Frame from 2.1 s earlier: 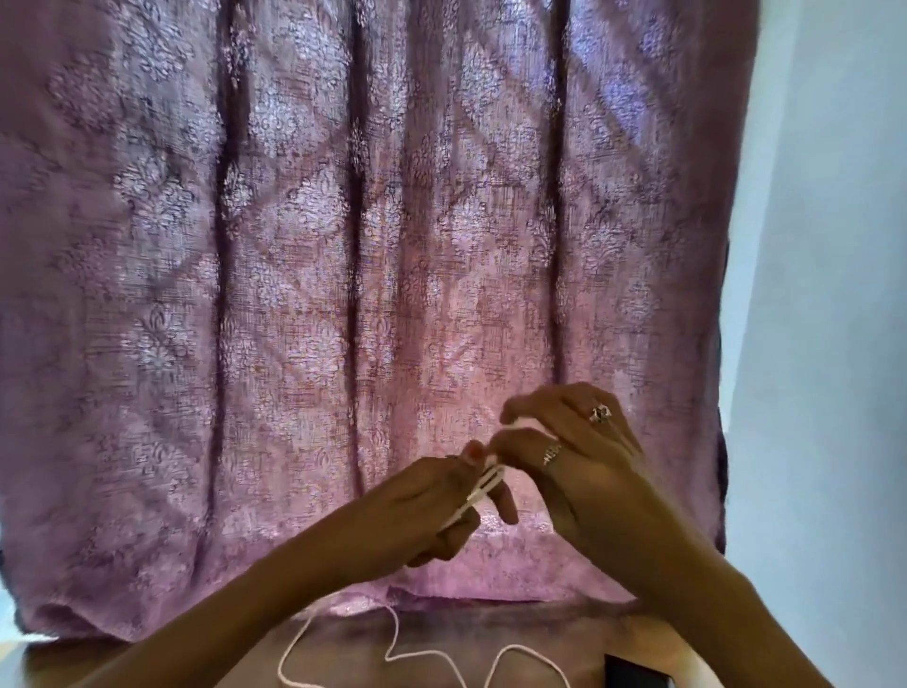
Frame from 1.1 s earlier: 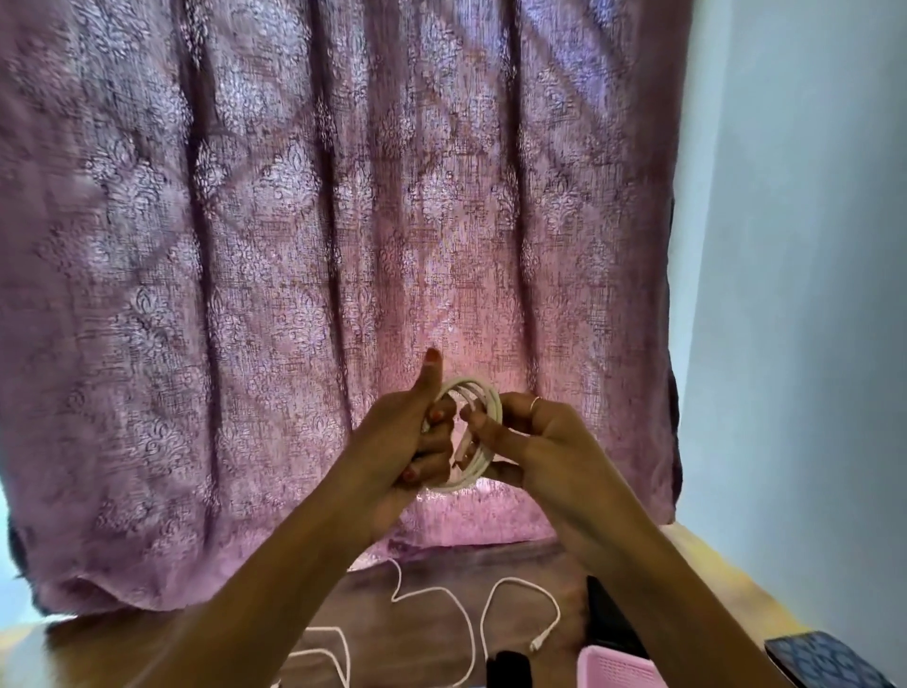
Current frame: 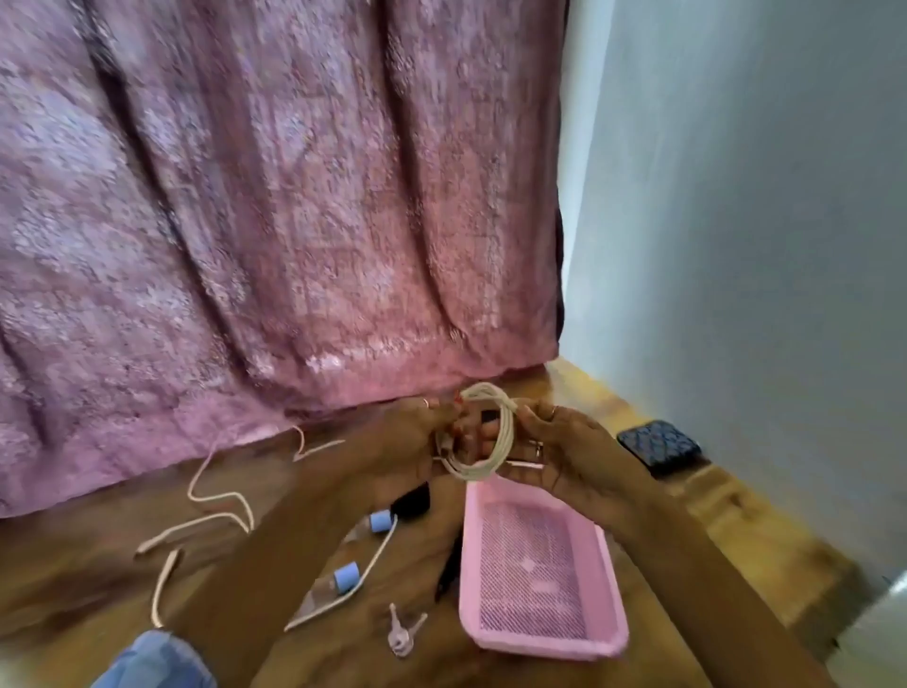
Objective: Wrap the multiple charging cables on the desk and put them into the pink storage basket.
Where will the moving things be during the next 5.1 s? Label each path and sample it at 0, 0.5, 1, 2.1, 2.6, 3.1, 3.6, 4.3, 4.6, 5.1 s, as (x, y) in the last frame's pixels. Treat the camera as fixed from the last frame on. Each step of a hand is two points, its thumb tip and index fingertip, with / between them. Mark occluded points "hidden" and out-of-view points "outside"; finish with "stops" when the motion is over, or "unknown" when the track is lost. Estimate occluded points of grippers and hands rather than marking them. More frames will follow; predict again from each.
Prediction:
white charging cable: (482, 431) (520, 517) (521, 540) (500, 529) (500, 529) (500, 529) hidden hidden hidden hidden
white charging cable: (213, 475) (213, 475) (213, 475) (213, 475) (213, 475) (66, 451) outside outside outside outside
left hand: (468, 401)/(482, 421) (518, 518)/(505, 508) (501, 545)/(501, 523) (313, 503)/(319, 487) (45, 567)/(75, 540) (119, 548)/(140, 548) (32, 362)/(67, 377) outside outside outside
right hand: (513, 409)/(487, 407) (531, 490)/(521, 496) (528, 508)/(519, 505) (413, 445)/(404, 454) (173, 557)/(196, 565) (173, 602)/(154, 590) (95, 362)/(94, 373) (17, 250)/outside outside outside

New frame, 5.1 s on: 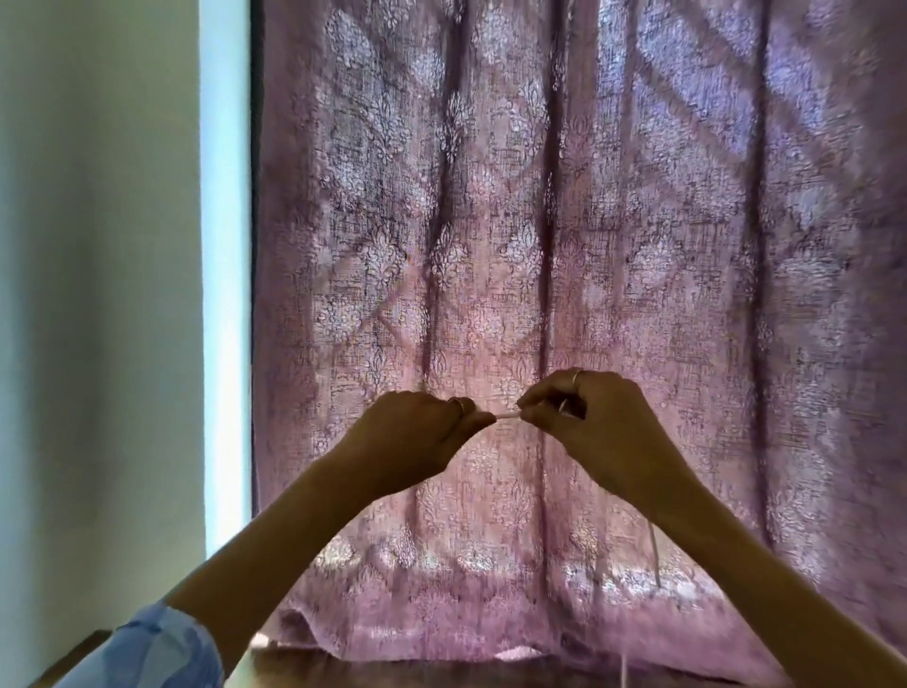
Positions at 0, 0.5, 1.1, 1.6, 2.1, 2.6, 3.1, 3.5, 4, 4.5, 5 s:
white charging cable: (506, 416) (526, 339) (525, 290) (560, 357) (601, 387) (520, 324) (564, 402) (598, 414) (599, 408) (559, 414) (601, 491)
left hand: (494, 414)/(471, 417) (501, 282)/(565, 295) (558, 310)/(594, 283) (557, 324)/(570, 419) (593, 332)/(652, 349) (552, 341)/(556, 286) (585, 409)/(622, 405) (627, 378)/(689, 441) (646, 384)/(688, 376) (616, 428)/(619, 402) (651, 469)/(694, 520)
right hand: (520, 404)/(514, 399) (560, 345)/(536, 355) (544, 380)/(531, 376) (566, 360)/(576, 339) (626, 355)/(597, 390) (566, 476)/(549, 499) (608, 429)/(617, 431) (642, 384)/(645, 381) (653, 421)/(631, 444) (632, 511)/(619, 517) (701, 468)/(687, 464)

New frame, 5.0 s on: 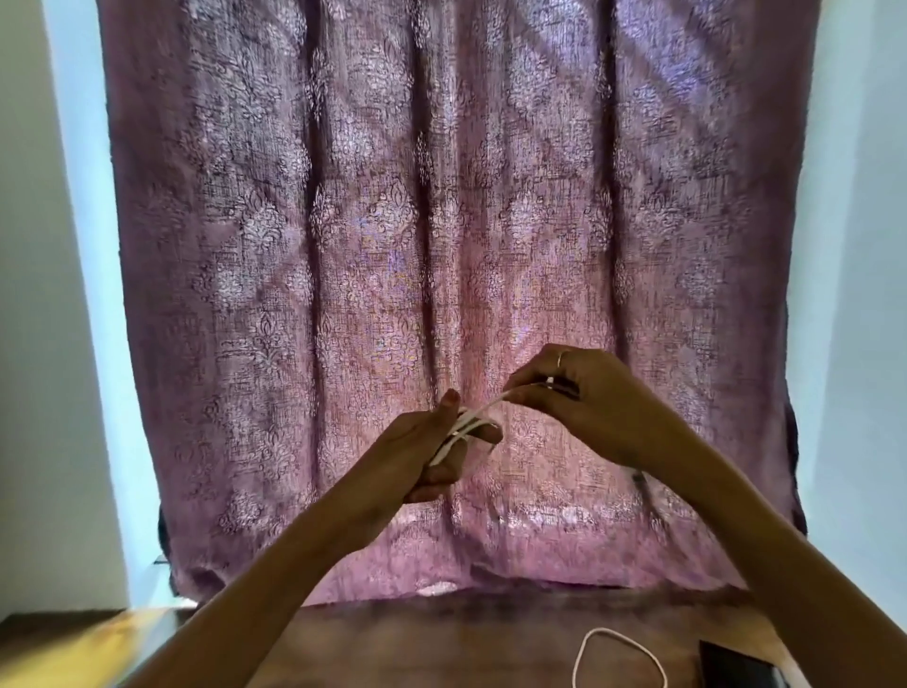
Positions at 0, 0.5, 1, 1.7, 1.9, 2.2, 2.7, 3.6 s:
white charging cable: (465, 428) (494, 419) (494, 417) (515, 424) (539, 429) (543, 439) (558, 483) outside
left hand: (457, 395)/(504, 438) (457, 365)/(489, 392) (456, 373)/(484, 397) (494, 385)/(517, 413) (518, 393)/(540, 422) (527, 410)/(543, 440) (524, 438)/(544, 459) outside
right hand: (505, 392)/(499, 391) (501, 418)/(502, 463) (522, 382)/(497, 401) (528, 412)/(486, 438) (519, 442)/(519, 426) (511, 492)/(513, 465) (572, 548)/(565, 538) outside

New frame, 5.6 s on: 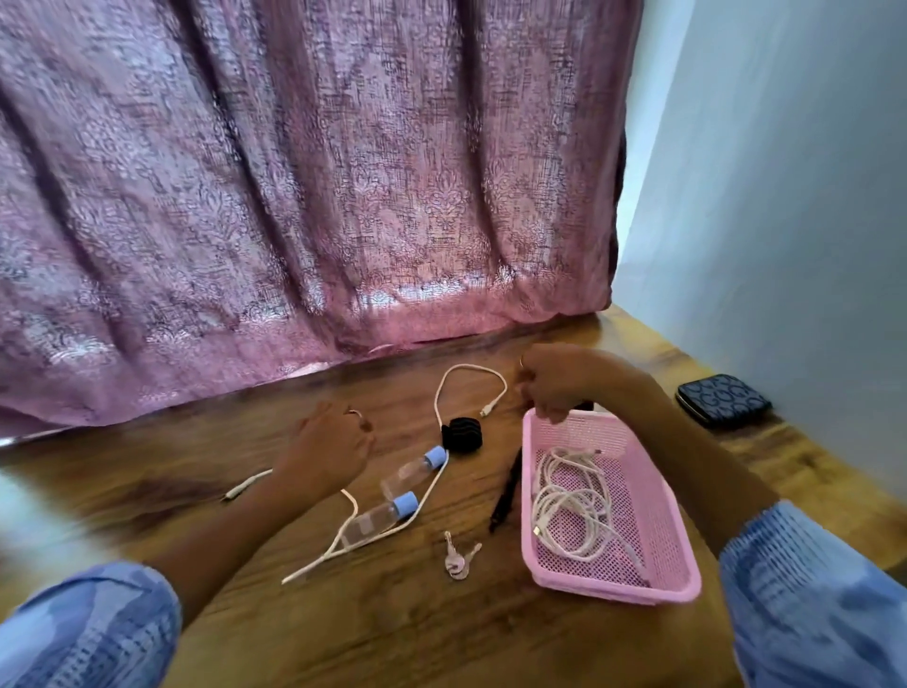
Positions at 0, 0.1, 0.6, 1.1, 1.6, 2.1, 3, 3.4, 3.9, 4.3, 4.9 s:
white charging cable: (383, 533) (383, 533) (383, 533) (335, 533) (333, 451) (331, 101) outside outside hidden hidden hidden
left hand: (377, 425)/(372, 442) (349, 430)/(351, 433) (284, 469)/(300, 433) (264, 484)/(264, 477) (288, 408)/(289, 428) (339, 39)/(393, 2) (351, 16)/outside outside outside outside outside
right hand: (521, 388)/(523, 397) (505, 388)/(504, 396) (351, 459)/(365, 457) (319, 477)/(331, 474) (333, 420)/(332, 433) (409, 203)/(387, 240) outside outside outside/(283, 53) outside/(257, 21) outside

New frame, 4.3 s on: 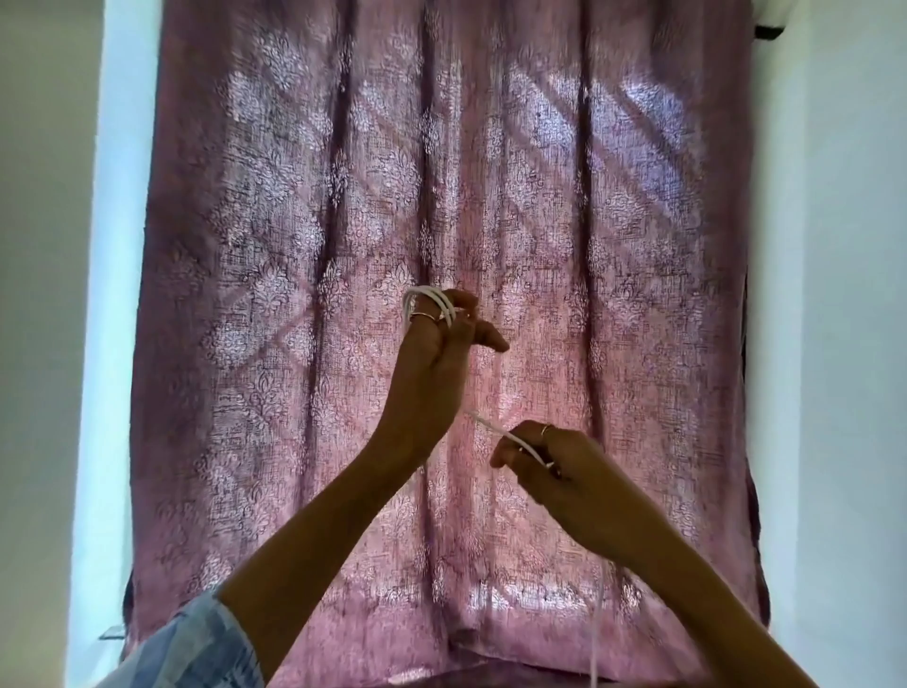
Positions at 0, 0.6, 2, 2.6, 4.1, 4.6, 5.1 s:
white charging cable: (437, 312) (500, 442) (512, 464) (516, 457) (580, 571) (583, 575) (564, 563)
left hand: (462, 315)/(475, 311) (504, 388)/(543, 468) (535, 452)/(524, 500) (508, 405)/(567, 403) (561, 494)/(574, 565) (560, 509)/(556, 571) (548, 525)/(551, 541)
right hand: (503, 449)/(490, 468) (503, 396)/(514, 405) (533, 454)/(537, 448) (529, 460)/(517, 490) (548, 518)/(534, 518) (555, 559)/(539, 553) (570, 552)/(545, 547)

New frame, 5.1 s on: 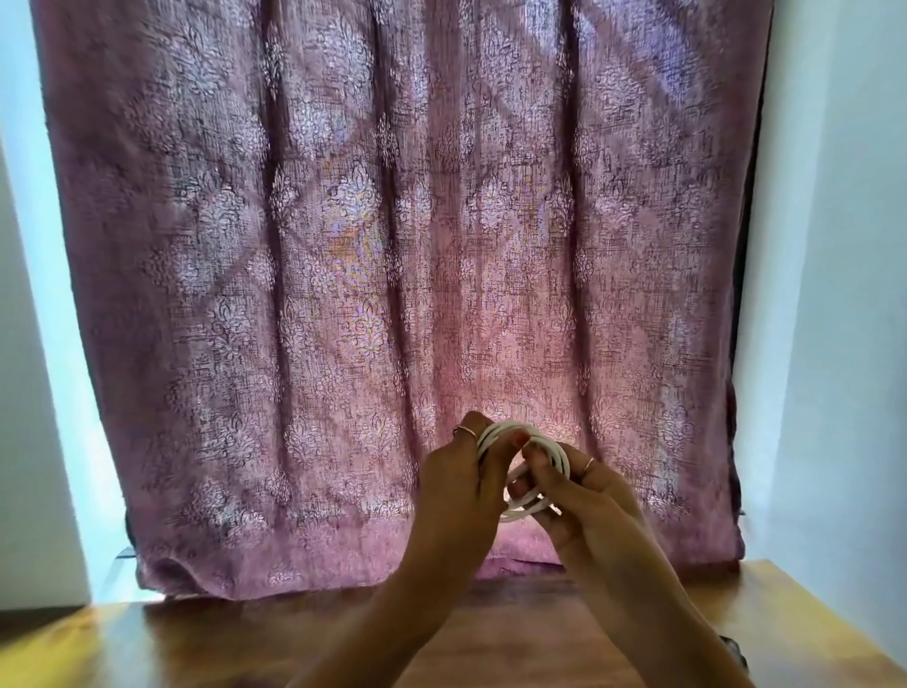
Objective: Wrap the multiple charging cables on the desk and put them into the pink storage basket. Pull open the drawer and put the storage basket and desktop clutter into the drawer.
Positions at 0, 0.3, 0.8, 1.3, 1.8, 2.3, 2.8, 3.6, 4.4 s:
white charging cable: (524, 468) (529, 467) (548, 503) (652, 640) outside outside outside outside outside
left hand: (513, 433)/(517, 449) (520, 427)/(522, 451) (553, 456)/(537, 482) (649, 555)/(649, 605) outside outside outside outside outside
right hand: (534, 458)/(510, 455) (549, 463)/(505, 437) (527, 517)/(528, 527) (684, 666)/(628, 606) outside outside outside outside outside

